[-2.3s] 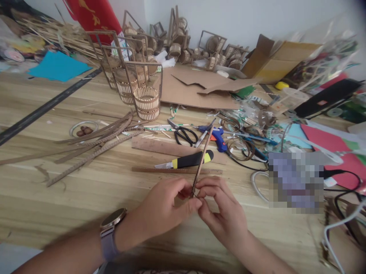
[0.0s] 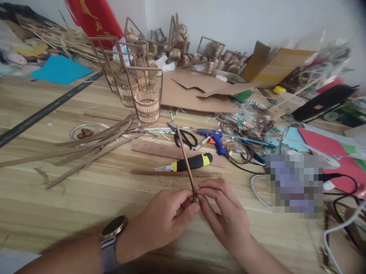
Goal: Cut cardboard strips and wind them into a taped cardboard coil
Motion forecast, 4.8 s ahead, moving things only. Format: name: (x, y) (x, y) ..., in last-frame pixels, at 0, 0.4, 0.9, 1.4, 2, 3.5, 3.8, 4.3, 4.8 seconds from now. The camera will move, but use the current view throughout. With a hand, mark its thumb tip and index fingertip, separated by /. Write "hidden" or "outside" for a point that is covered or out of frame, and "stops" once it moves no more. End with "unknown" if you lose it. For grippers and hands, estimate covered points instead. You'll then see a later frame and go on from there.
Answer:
corrugated cardboard strip: (188, 166) (191, 160) (189, 167) (198, 163) (197, 162) (196, 166) (197, 172) (197, 172) (196, 175)
left hand: (197, 203)/(192, 214) (192, 199)/(190, 215) (194, 201)/(192, 214) (190, 198)/(193, 210) (193, 195)/(194, 207) (195, 195)/(195, 208) (194, 199)/(199, 213) (195, 197)/(198, 207) (195, 198)/(198, 208)
right hand: (202, 194)/(196, 194) (200, 197)/(193, 198) (205, 199)/(199, 204) (204, 197)/(197, 204) (198, 198)/(194, 198) (199, 198)/(195, 200) (207, 196)/(202, 201) (203, 197)/(195, 201) (204, 197)/(200, 200)

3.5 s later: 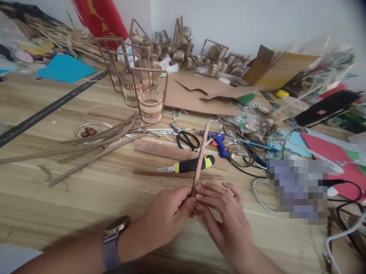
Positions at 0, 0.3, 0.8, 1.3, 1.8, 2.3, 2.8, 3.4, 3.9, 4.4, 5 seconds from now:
corrugated cardboard strip: (199, 167) (200, 174) (200, 174) (199, 177) (195, 183) (198, 185) (199, 187) (197, 187) (196, 186) (198, 190) (199, 193)
curled brown paper liner strip: hidden hidden hidden hidden (222, 209) (225, 209) (227, 201) (228, 214) (230, 209) (239, 214) (241, 206)
left hand: (198, 197)/(197, 210) (197, 201)/(201, 215) (197, 199)/(200, 209) (198, 200)/(200, 210) (199, 203)/(199, 219) (201, 204)/(198, 215) (198, 204)/(201, 220) (199, 202)/(200, 216) (197, 196)/(196, 212) (200, 202)/(199, 216) (199, 203)/(202, 219)
right hand: (202, 200)/(198, 202) (209, 198)/(206, 203) (205, 199)/(198, 203) (206, 199)/(203, 203) (207, 198)/(202, 203) (208, 199)/(205, 204) (210, 198)/(205, 200) (209, 198)/(202, 202) (202, 199)/(199, 199) (209, 200)/(206, 204) (212, 200)/(208, 203)

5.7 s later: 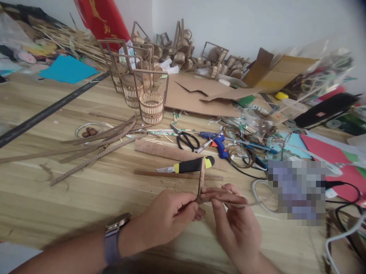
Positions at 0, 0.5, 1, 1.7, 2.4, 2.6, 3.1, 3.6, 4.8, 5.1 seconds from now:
corrugated cardboard strip: (200, 194) (195, 194) (195, 194) (194, 193) (192, 194) (193, 194) (194, 196) (191, 195) (194, 196) (191, 191)
curled brown paper liner strip: (243, 205) (241, 212) (242, 201) (244, 197) (244, 192) (244, 192) (254, 196) (246, 190) (254, 192) (247, 195)
left hand: (199, 204)/(202, 219) (198, 199)/(201, 215) (198, 197)/(198, 212) (198, 195)/(199, 209) (195, 197)/(195, 211) (196, 197)/(196, 212) (194, 200)/(195, 217) (199, 197)/(200, 209) (195, 200)/(197, 215) (196, 192)/(196, 205)
right hand: (213, 199)/(211, 201) (208, 200)/(202, 200) (201, 200)/(200, 201) (201, 200)/(199, 200) (201, 199)/(198, 202) (201, 200)/(197, 202) (206, 200)/(201, 201) (200, 199)/(196, 200) (206, 200)/(202, 199) (200, 200)/(197, 200)

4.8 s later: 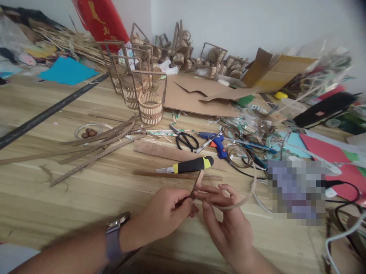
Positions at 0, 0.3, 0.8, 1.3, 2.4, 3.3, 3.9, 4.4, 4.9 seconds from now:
corrugated cardboard strip: (192, 196) (189, 191) (193, 194) (190, 190) stops
curled brown paper liner strip: (252, 192) (245, 194) (247, 194) (236, 190) (238, 189) (240, 191) (246, 190) (241, 184) (245, 186)
left hand: (193, 200)/(196, 215) (195, 192)/(194, 205) (193, 198)/(195, 215) (195, 194)/(197, 205) (192, 194)/(193, 207) (193, 194)/(193, 208) (196, 195)/(195, 209) (192, 195)/(194, 209) (193, 194)/(196, 207)
right hand: (205, 200)/(200, 199) (198, 200)/(196, 200) (203, 200)/(199, 201) (198, 198)/(193, 196) (198, 198)/(194, 198) (198, 198)/(194, 198) (202, 201)/(198, 204) (200, 199)/(195, 200) (200, 199)/(197, 202)

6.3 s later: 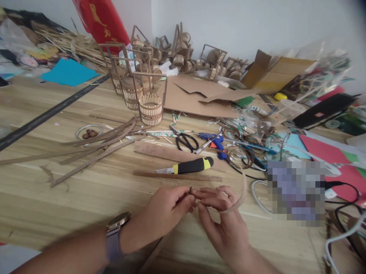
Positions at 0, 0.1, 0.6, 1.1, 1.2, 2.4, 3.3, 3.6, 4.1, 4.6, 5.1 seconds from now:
corrugated cardboard strip: (190, 193) (190, 193) (188, 196) (190, 197) (191, 198) (206, 203) (170, 130) (142, 135) (145, 140) (140, 144) (140, 144)
curled brown paper liner strip: (245, 185) (240, 183) (239, 182) (234, 183) (230, 190) (331, 137) (317, 107) (236, 129) (219, 143) stops
cardboard strip with black print: (178, 177) (178, 177) (178, 177) (178, 177) (178, 177) (178, 177) (178, 177) (178, 177) (178, 177) (183, 179) (180, 159)
left hand: (195, 196)/(193, 209) (193, 195)/(192, 208) (191, 198)/(189, 213) (193, 199)/(192, 214) (193, 200)/(193, 215) (195, 203)/(185, 223) (151, 156)/(146, 173) (126, 151)/(127, 160) (151, 165)/(148, 166) (154, 179)/(152, 182) (125, 140)/(127, 138)
right hand: (201, 201)/(198, 203) (201, 200)/(197, 202) (202, 199)/(199, 203) (205, 198)/(204, 203) (211, 192)/(211, 198) (277, 169)/(274, 172) (293, 125)/(288, 127) (265, 152)/(255, 145) (246, 171)/(245, 168) (213, 180)/(212, 184) (238, 176)/(237, 179)

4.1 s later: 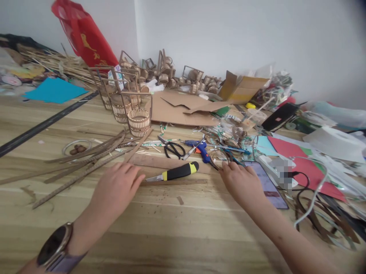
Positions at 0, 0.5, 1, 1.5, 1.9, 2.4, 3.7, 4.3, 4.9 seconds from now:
cardboard strip with black print: (169, 183) (172, 183) (165, 163) (173, 140) (165, 154) (173, 158) (166, 157) (167, 158) (172, 167)
left hand: (141, 174)/(138, 176) (145, 188)/(143, 191) (116, 151)/(117, 149) (186, 188)/(183, 193) (176, 175)/(173, 187) (181, 187)/(174, 184) (177, 187)/(170, 181) (179, 187)/(171, 180) (180, 186)/(174, 180)
right hand: (227, 171)/(226, 169) (200, 182)/(200, 187) (217, 175)/(217, 178) (176, 190)/(183, 197) (177, 202)/(179, 202) (180, 199)/(177, 198) (183, 198)/(176, 201) (184, 197)/(181, 205) (182, 198)/(176, 199)

